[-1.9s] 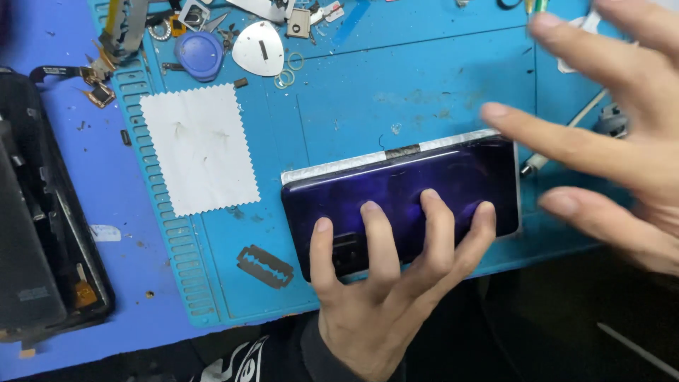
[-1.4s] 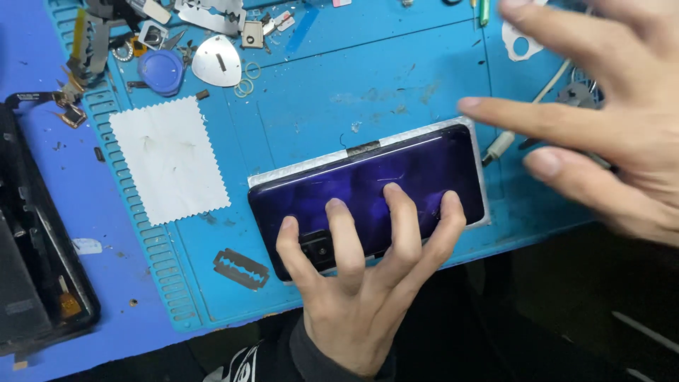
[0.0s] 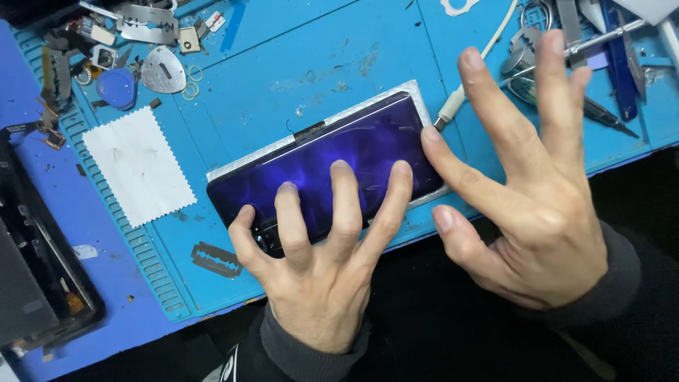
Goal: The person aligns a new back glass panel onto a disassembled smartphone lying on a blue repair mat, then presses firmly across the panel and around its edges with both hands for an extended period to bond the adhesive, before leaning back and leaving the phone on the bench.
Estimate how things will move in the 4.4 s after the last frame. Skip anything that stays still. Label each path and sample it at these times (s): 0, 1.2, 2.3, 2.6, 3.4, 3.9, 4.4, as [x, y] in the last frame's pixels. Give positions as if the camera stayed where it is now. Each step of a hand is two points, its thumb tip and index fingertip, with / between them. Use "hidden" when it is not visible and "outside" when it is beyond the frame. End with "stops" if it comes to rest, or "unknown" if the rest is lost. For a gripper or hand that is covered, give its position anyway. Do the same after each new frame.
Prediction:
left hand: [346, 206]/[394, 159] [349, 208]/[396, 165] [336, 224]/[399, 171] [340, 220]/[399, 167] [349, 222]/[396, 170] [353, 219]/[398, 173] [356, 221]/[393, 178]
right hand: [442, 202]/[428, 146] [422, 192]/[421, 121] [453, 229]/[457, 157] [444, 256]/[439, 196] [415, 180]/[416, 94] [426, 209]/[425, 126] [411, 194]/[416, 109]

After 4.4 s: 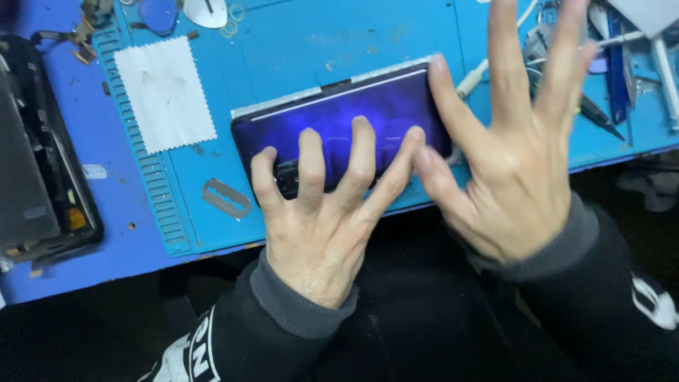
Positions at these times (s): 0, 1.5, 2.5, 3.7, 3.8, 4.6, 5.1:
purple smartphone with glass back panel: [339, 129] [334, 130] [337, 121] [327, 142] [326, 143] [380, 109] [417, 92]
left hand: [363, 183]/[404, 137] [364, 222]/[411, 117] [360, 205]/[408, 121] [353, 222]/[388, 135] [352, 220]/[388, 134] [334, 185]/[359, 145] [300, 142]/[320, 101]
right hand: [417, 161]/[431, 81] [429, 153]/[422, 48] [439, 139]/[421, 26] [499, 158]/[478, 109] [479, 199]/[450, 160] [430, 246]/[379, 182] [449, 261]/[401, 194]

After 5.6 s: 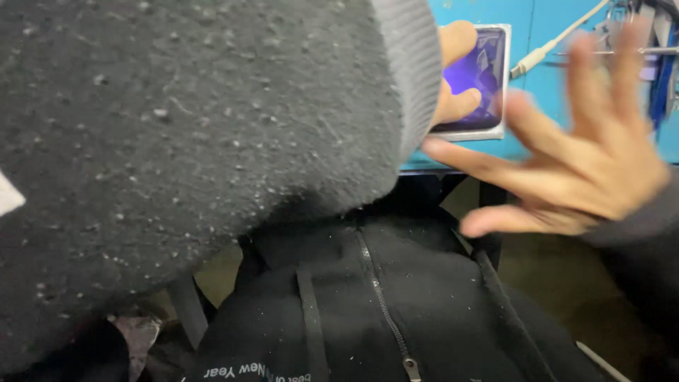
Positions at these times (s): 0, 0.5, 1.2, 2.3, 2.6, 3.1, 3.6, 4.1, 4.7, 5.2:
purple smartphone with glass back panel: [467, 77] [470, 73] [404, 98] [404, 98] [389, 104] [394, 103] [383, 93] [378, 100] [375, 102] [381, 106]
left hand: [349, 116]/[387, 72] [378, 165]/[437, 97] [431, 186]/[462, 100] [454, 184]/[462, 116] [444, 216]/[452, 162] [371, 187]/[289, 80] [377, 214]/[298, 124] [285, 239]/[279, 154] [249, 243]/[273, 159] [236, 259]/[302, 151]
right hand: [489, 232]/[462, 156] [530, 201]/[517, 129] [478, 90]/[456, 40] [445, 141]/[344, 92] [434, 142]/[342, 95] [425, 136]/[344, 93] [411, 125]/[338, 90] [407, 135]/[331, 97] [402, 134]/[328, 94] [408, 151]/[328, 98]

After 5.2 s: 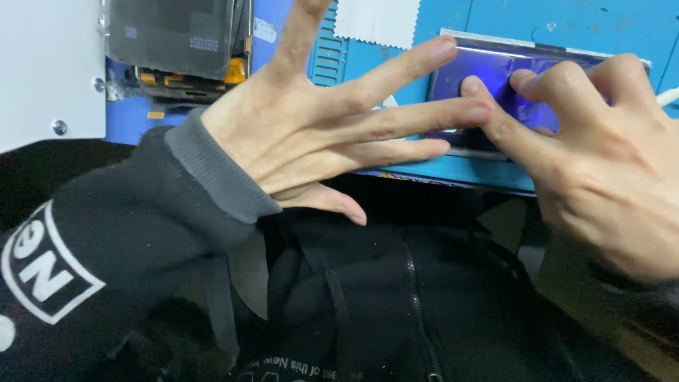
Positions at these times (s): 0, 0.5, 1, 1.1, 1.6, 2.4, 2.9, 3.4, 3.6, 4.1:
purple smartphone with glass back panel: [530, 104] [532, 103] [584, 84] [591, 85] [587, 82] [531, 105] [516, 99] [507, 104] stops
left hand: [353, 242]/[446, 139] [348, 239]/[440, 141] [380, 227]/[510, 119] [383, 225]/[508, 108] [383, 235]/[509, 112] [350, 244]/[415, 137] [391, 238]/[488, 133] [350, 244]/[430, 141] [358, 233]/[434, 140] [362, 249]/[473, 149]
right hand: [539, 159]/[471, 84] [539, 155]/[476, 82] [567, 159]/[509, 45] [565, 161]/[513, 48] [551, 156]/[507, 50] [530, 164]/[468, 78] [523, 161]/[473, 119] [546, 140]/[459, 90] [537, 148]/[456, 97] [511, 149]/[458, 104]

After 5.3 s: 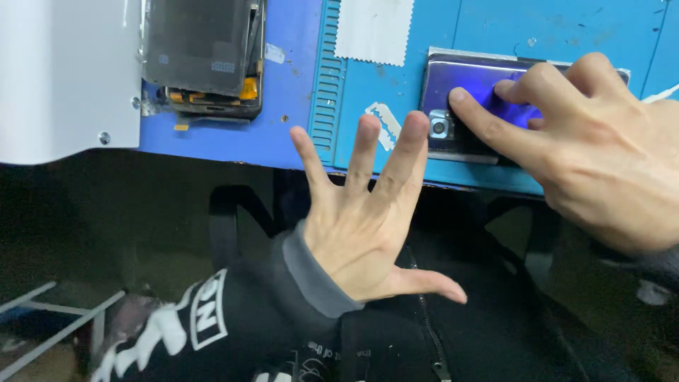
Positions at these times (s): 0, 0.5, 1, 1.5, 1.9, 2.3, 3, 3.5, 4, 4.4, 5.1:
purple smartphone with glass back panel: [520, 111] [520, 115] [526, 118] [528, 121] [530, 122] [529, 120] [529, 125] [529, 123] [525, 121] [518, 119] [547, 114]
left hand: [458, 310]/[431, 145] [515, 243]/[431, 48] [493, 293]/[418, 144] [523, 264]/[429, 87] [526, 251]/[435, 71] [520, 289]/[427, 117] [464, 302]/[433, 180] [360, 258]/[407, 165] [369, 248]/[434, 151] [413, 260]/[483, 145] [413, 252]/[514, 140]
right hand: [548, 145]/[461, 97] [521, 170]/[465, 98] [539, 161]/[465, 99] [533, 176]/[467, 104] [526, 180]/[469, 102] [530, 168]/[467, 98] [525, 172]/[470, 104] [534, 172]/[467, 103] [527, 172]/[461, 100] [517, 171]/[468, 116] [530, 173]/[472, 88]

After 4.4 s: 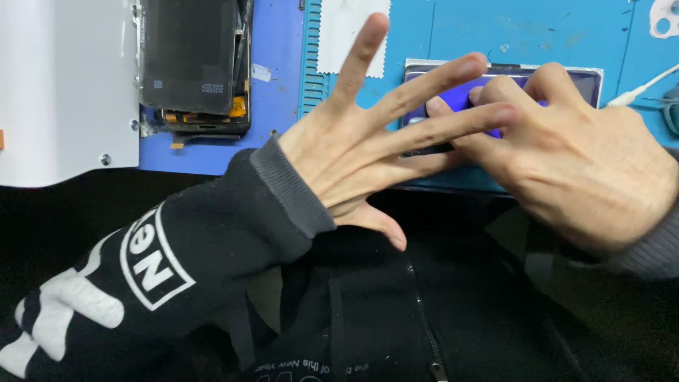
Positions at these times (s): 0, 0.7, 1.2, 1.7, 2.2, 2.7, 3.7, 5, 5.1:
purple smartphone with glass back panel: [501, 112] [527, 105] [530, 98] [534, 92] [514, 101] [486, 124] [475, 124] [495, 96] [498, 102]
left hand: [402, 256]/[466, 140] [403, 248]/[491, 132] [421, 248]/[498, 125] [463, 252]/[543, 121] [395, 246]/[464, 135] [371, 265]/[414, 156] [407, 276]/[462, 147] [417, 255]/[488, 133] [407, 258]/[478, 137]
right hand: [504, 164]/[452, 112] [515, 164]/[451, 85] [503, 159]/[456, 97] [497, 160]/[452, 79] [495, 160]/[434, 88] [482, 168]/[425, 108] [477, 174]/[437, 123] [476, 166]/[446, 113] [481, 169]/[438, 109]

